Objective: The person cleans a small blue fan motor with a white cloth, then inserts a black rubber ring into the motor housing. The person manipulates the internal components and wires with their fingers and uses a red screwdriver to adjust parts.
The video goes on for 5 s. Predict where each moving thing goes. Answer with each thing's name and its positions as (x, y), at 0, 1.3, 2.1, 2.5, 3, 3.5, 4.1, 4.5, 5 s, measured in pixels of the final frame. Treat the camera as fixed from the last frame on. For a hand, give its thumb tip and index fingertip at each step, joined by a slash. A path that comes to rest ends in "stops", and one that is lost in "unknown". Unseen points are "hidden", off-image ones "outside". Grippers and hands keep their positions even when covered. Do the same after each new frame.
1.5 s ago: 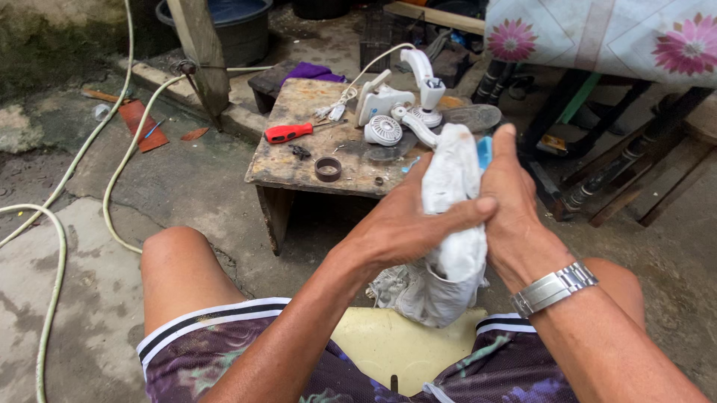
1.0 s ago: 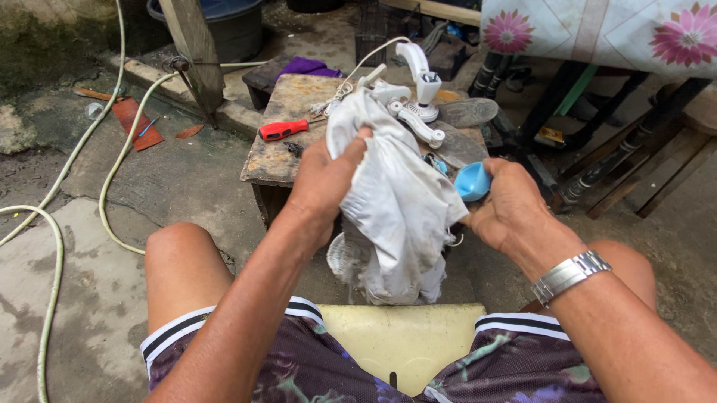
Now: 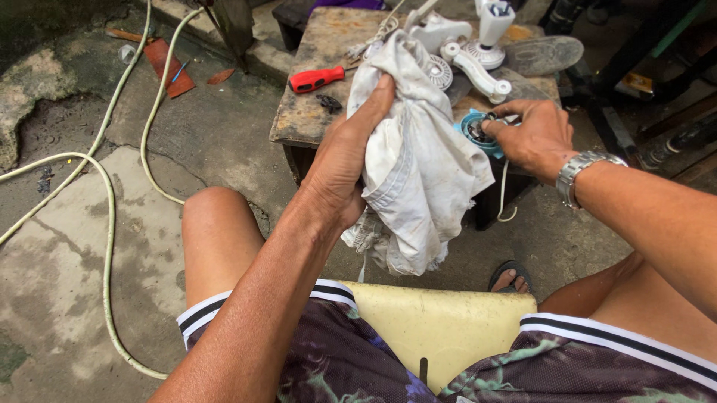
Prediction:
white cloth: (417, 157) (513, 166) (581, 251) hidden hidden hidden hidden hidden (507, 191)
blue fan motor with white cord: (482, 131) outside outside outside outside outside outside outside outside
small blue plastic cap: hidden (573, 87) (615, 74) (601, 80) (615, 73) (627, 61) outside outside (658, 58)
left hand: (385, 82)/(415, 90) outside (493, 42)/(509, 0) (539, 7)/outside outside outside outside outside/(517, 45) (431, 3)/(447, 62)
right hand: (486, 129)/(494, 116) (577, 17)/(533, 26) outside (630, 1)/outside outside outside outside outside outside

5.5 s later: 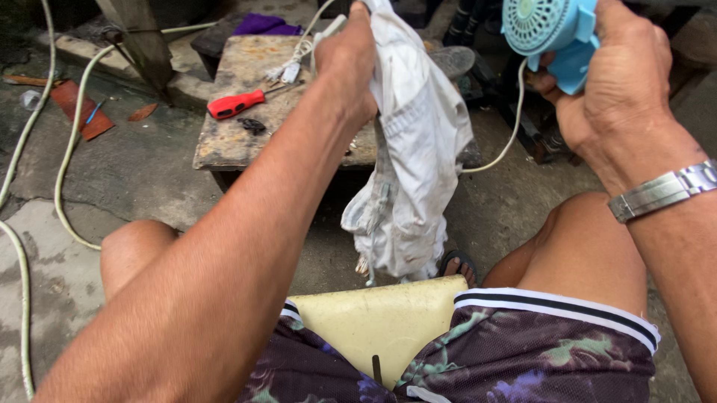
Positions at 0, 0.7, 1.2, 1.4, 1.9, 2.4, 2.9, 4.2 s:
white cloth: (414, 146) (452, 133) (402, 139) (402, 139) (402, 139) (402, 139) (402, 139) (413, 112)
blue fan motor with white cord: (543, 20) (515, 50) (428, 102) (418, 109) (379, 160) (345, 142) (356, 158) (360, 276)
small blue plastic cap: (572, 67) (526, 99) (455, 138) (447, 143) (431, 167) hidden hidden outside
left hand: (357, 5)/(379, 34) (417, 22)/(420, 34) (393, 101)/(394, 98) (395, 86)/(401, 100) (349, 120)/(381, 135) (311, 121)/(353, 119) (317, 127)/(369, 134) (376, 231)/(384, 282)
right hand: outside/(561, 14) (528, 45)/(509, 49) (454, 97)/(437, 98) (444, 98)/(432, 116) (411, 124)/(408, 122) (404, 115)/(416, 139) (424, 105)/(440, 101) outside

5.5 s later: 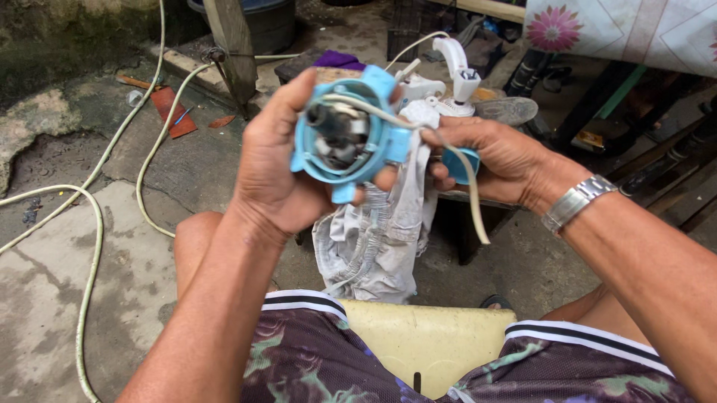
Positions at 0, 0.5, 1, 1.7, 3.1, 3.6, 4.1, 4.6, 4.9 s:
white cloth: (381, 218) (369, 260) (372, 280) stops
blue fan motor with white cord: (343, 132) (398, 136) (386, 148) (409, 148) (477, 141) (509, 93) (508, 95) (513, 125) (504, 120)
small blue plastic cap: (460, 165) (414, 226) (472, 179) (470, 175) hidden (465, 169) stops
left hand: (310, 65)/(393, 88) (362, 77)/(411, 104) (358, 96)/(416, 119) (377, 105)/(423, 125) (394, 157)/(409, 169) (407, 222)/(405, 230) (393, 186)/(401, 183) (359, 158)/(355, 145) (356, 157)/(358, 136)
right hand: (431, 132)/(419, 144) (370, 208)/(376, 216) (469, 136)/(452, 155) (462, 184)/(474, 167) (476, 122)/(465, 127) (526, 63)/(502, 74) (523, 64)/(505, 74) (503, 95)/(505, 112) (497, 89)/(495, 106)

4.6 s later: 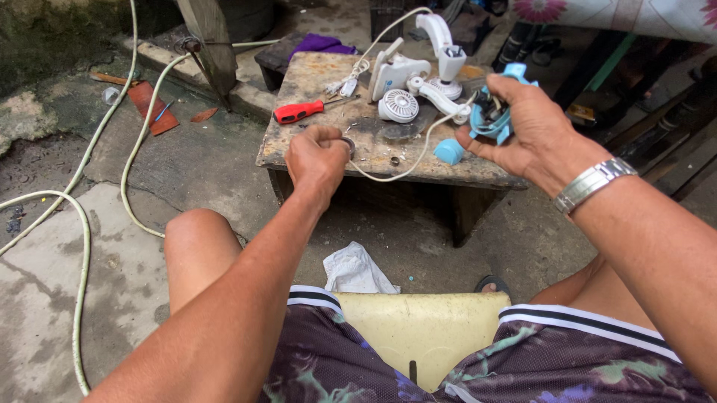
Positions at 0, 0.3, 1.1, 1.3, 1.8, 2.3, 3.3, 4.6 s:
blue fan motor with white cord: (495, 110) (485, 106) (470, 127) (471, 129) (480, 120) (492, 102) (501, 50) (496, 73)
black rubber ring: (345, 148) (345, 148) (345, 148) (345, 148) (349, 155) (344, 154) (347, 140) (360, 141)
left hand: (342, 151)/(338, 137) (339, 150)/(340, 129) (339, 164)/(339, 156) (341, 150)/(340, 146) (361, 173)/(350, 157) (354, 164)/(347, 152) (358, 154)/(342, 120) (371, 152)/(354, 120)
right hand: (483, 80)/(486, 97) (477, 74)/(476, 91) (464, 96)/(460, 111) (466, 99)/(459, 111) (482, 90)/(471, 96) (493, 70)/(480, 80) (502, 12)/(486, 28) (576, 19)/(469, 48)

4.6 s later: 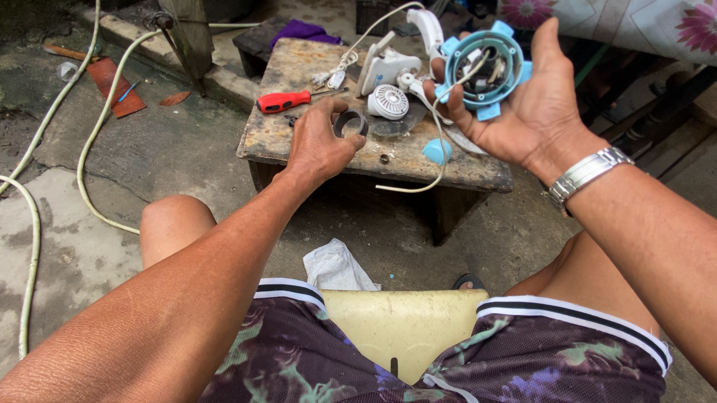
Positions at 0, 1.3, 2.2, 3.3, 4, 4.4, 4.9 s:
blue fan motor with white cord: (485, 69) (486, 67) (501, 33) (505, 13) (504, 12) (501, 20) (491, 75)
black rubber ring: (351, 127) (356, 132) (354, 136) (379, 144) (402, 140) (415, 128) (410, 111)
left hand: (358, 141)/(341, 108) (363, 147)/(349, 113) (355, 153)/(351, 119) (382, 160)/(375, 119) (407, 159)/(394, 120) (411, 107)/(417, 137) (386, 82)/(419, 122)
right hand: (562, 21)/(461, 42) (566, 14)/(465, 37) outside/(460, 8) outside outside outside (500, 14)/(471, 48)

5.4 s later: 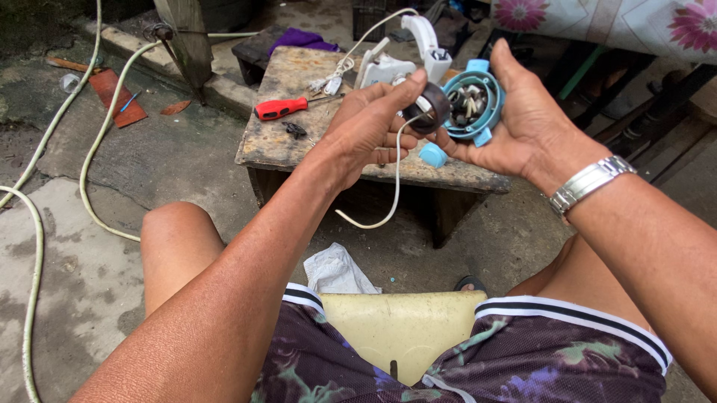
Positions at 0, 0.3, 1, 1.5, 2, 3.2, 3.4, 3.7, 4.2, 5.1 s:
blue fan motor with white cord: (469, 104) (460, 107) (460, 105) (465, 100) (464, 95) (486, 84) (484, 79) (482, 62) (475, 73) (464, 119)
black rubber ring: (427, 107) (435, 104) (453, 101) (457, 97) (460, 92) (487, 81) (484, 79) (484, 62) (477, 73) (461, 117)
left hand: (418, 78)/(417, 106) (439, 75)/(427, 87) (465, 95)/(441, 76) (468, 120)/(447, 70) (466, 111)/(444, 74) (471, 101)/(459, 46) (467, 80)/(445, 34) (457, 59)/(447, 51) (442, 74)/(439, 84) (465, 108)/(456, 89)
right hand: (500, 40)/(443, 75) (496, 47)/(439, 77) (497, 40)/(433, 74) (501, 41)/(439, 70) (486, 44)/(446, 70) (541, 24)/(454, 51) (551, 5)/(455, 41) outside/(463, 23) (519, 9)/(455, 45) (487, 80)/(449, 97)

